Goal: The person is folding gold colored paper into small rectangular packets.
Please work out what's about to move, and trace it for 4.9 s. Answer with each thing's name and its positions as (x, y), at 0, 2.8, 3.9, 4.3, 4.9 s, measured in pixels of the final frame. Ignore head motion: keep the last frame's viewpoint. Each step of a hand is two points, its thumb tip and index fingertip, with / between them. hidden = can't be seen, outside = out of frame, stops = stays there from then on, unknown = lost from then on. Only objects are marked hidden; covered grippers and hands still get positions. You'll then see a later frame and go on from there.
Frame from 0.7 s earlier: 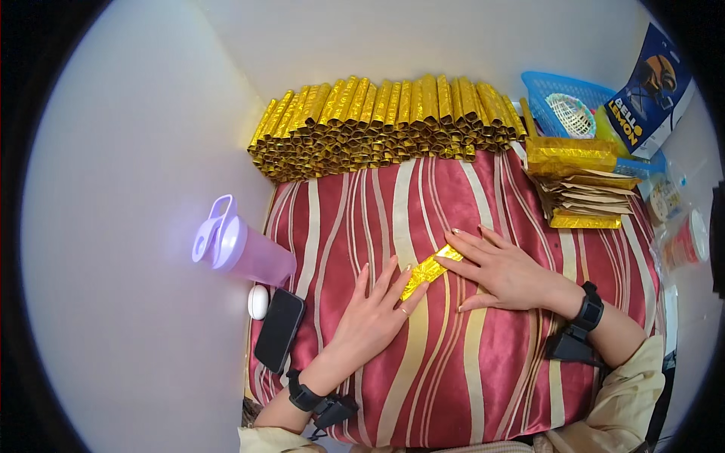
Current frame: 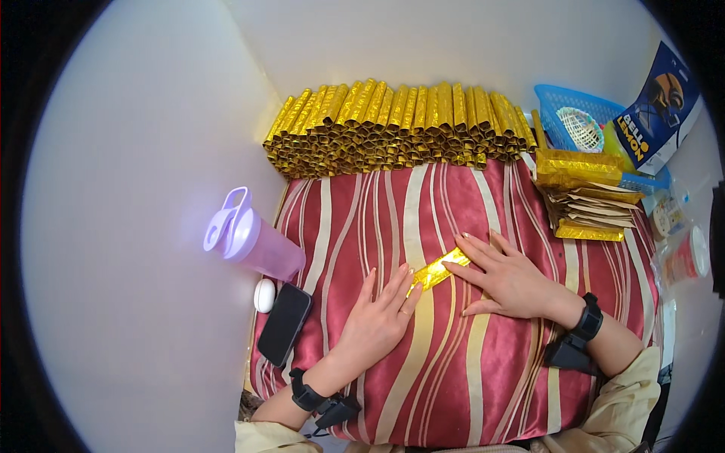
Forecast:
left hand: (403, 314)/(416, 285) outside (416, 288)/(411, 284) (417, 286)/(412, 283) (416, 295)/(409, 287)
right hand: (464, 317)/(448, 265) (482, 291)/(471, 278) (483, 269)/(488, 260) (483, 266)/(492, 255) (489, 273)/(496, 263)

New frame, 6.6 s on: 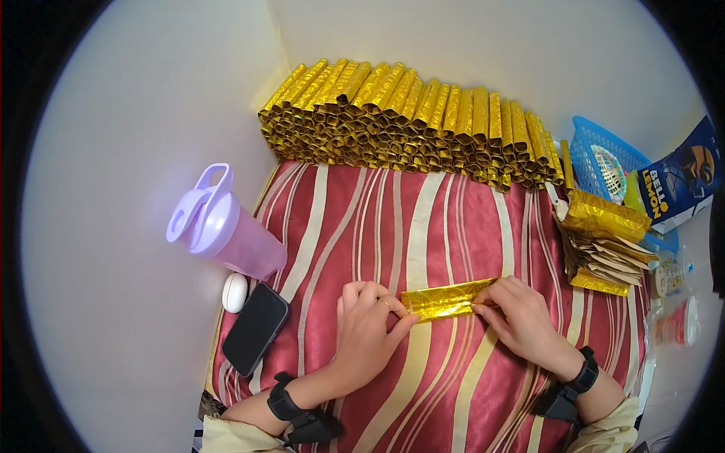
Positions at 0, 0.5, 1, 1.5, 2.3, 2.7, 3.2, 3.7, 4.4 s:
left hand: (411, 319)/(400, 314) (411, 319)/(398, 315) (411, 319)/(396, 316) (408, 319)/(396, 319) (408, 315)/(400, 313) (412, 327)/(445, 313) (416, 328)/(452, 312) (411, 330)/(440, 312) (390, 342)/(408, 319)
right hand: (477, 310)/(486, 302) (472, 311)/(486, 302) (471, 312)/(485, 303) (472, 311)/(486, 303) (473, 310)/(487, 299) (487, 307)/(493, 299) (500, 337)/(488, 307) (503, 334)/(488, 305) (519, 330)/(499, 303)

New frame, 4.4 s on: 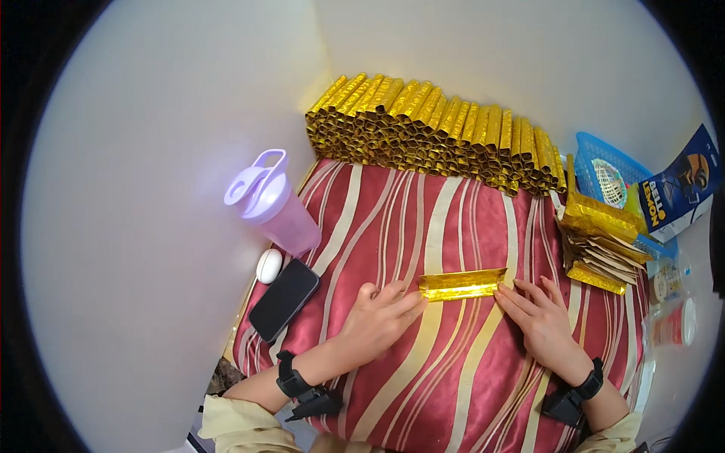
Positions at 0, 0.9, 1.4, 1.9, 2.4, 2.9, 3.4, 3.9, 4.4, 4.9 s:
gold foil paper sheet: (462, 285) (446, 308) (442, 315) (439, 307) (439, 308) (441, 311) (440, 308) (437, 308) (433, 311) (430, 309)
left hand: (405, 320)/(422, 301) (438, 307)/(448, 274) (438, 313)/(458, 291) (426, 304)/(426, 296) (398, 320)/(397, 311) (407, 340)/(401, 329) (404, 326)/(395, 323) (402, 322)/(402, 313) (397, 326)/(424, 313) (404, 336)/(411, 316)
right hand: (521, 319)/(503, 291) (478, 347)/(458, 331) (482, 305)/(469, 279) (482, 314)/(474, 302) (477, 310)/(486, 293) (482, 317)/(485, 300) (476, 306)/(486, 297) (477, 301)/(483, 289) (462, 334)/(448, 302) (464, 353)/(459, 297)

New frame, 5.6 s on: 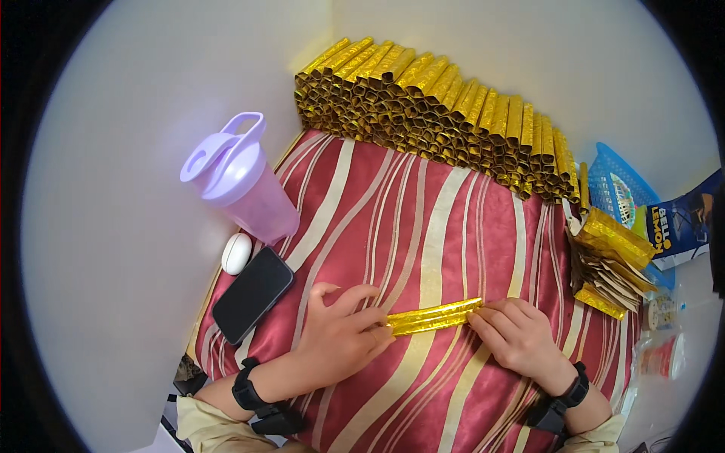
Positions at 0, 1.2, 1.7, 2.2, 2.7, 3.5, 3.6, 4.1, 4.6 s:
gold foil paper sheet: (434, 317) (425, 317) (427, 324) (438, 316) (442, 305) (436, 306) (444, 307) (445, 307) (426, 314)
left hand: (385, 341)/(385, 335) (384, 330)/(385, 319) (381, 345)/(387, 345) (399, 331)/(426, 314) (404, 320)/(434, 315) (406, 318)/(444, 309) (419, 320)/(454, 310) (390, 333)/(429, 315) (338, 347)/(392, 329)
right hand: (486, 332)/(476, 315) (478, 316)/(474, 304) (476, 329)/(471, 314) (469, 327)/(473, 321) (471, 321)/(466, 307) (475, 327)/(463, 299) stops

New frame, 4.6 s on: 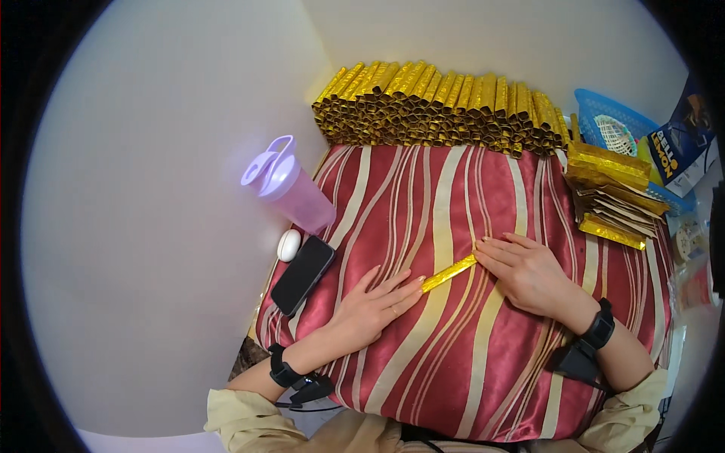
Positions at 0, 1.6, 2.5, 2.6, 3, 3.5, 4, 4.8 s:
gold foil paper sheet: (449, 273) (469, 258) (471, 261) (474, 259) (482, 251) (466, 285) (458, 313) (460, 324)
left hand: (379, 317)/(421, 291) (440, 272)/(439, 265) (450, 271)/(450, 285) (451, 271)/(450, 285) (447, 258)/(454, 265) (463, 284)/(473, 261) (465, 283)/(472, 258) (462, 275)/(465, 273)
right hand: (498, 277)/(483, 253) (491, 273)/(483, 242) (495, 246)/(490, 253) (496, 246)/(491, 252) (514, 228)/(505, 228) (495, 250)/(483, 238) (480, 276)/(480, 261) (482, 282)/(478, 274)

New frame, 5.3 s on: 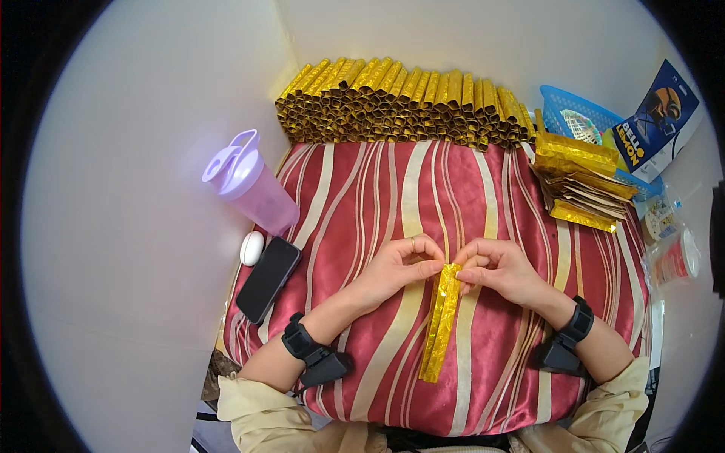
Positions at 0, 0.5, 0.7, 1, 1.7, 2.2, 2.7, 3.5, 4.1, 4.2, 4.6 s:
gold foil paper sheet: (439, 323) (433, 324) (434, 324) (436, 332) (413, 342) (440, 220) (441, 214) (424, 221) (444, 328) (440, 330) (435, 331)
left hand: (442, 266)/(441, 269) (441, 266)/(435, 272) (440, 267)/(438, 270) (444, 276)/(435, 281) (451, 284)/(443, 287) (363, 201)/(370, 206) (388, 210)/(387, 206) (373, 205)/(371, 198) (444, 276)/(446, 270) (441, 273)/(444, 266) (442, 270)/(444, 264)
right hand: (459, 272)/(450, 267) (459, 272)/(449, 270) (460, 271)/(450, 270) (459, 276)/(448, 275) (453, 292)/(447, 296) (489, 225)/(483, 228) (488, 231)/(481, 228) (495, 224)/(486, 225) (457, 273)/(451, 268) (456, 274)/(450, 273) (461, 275)/(457, 273)

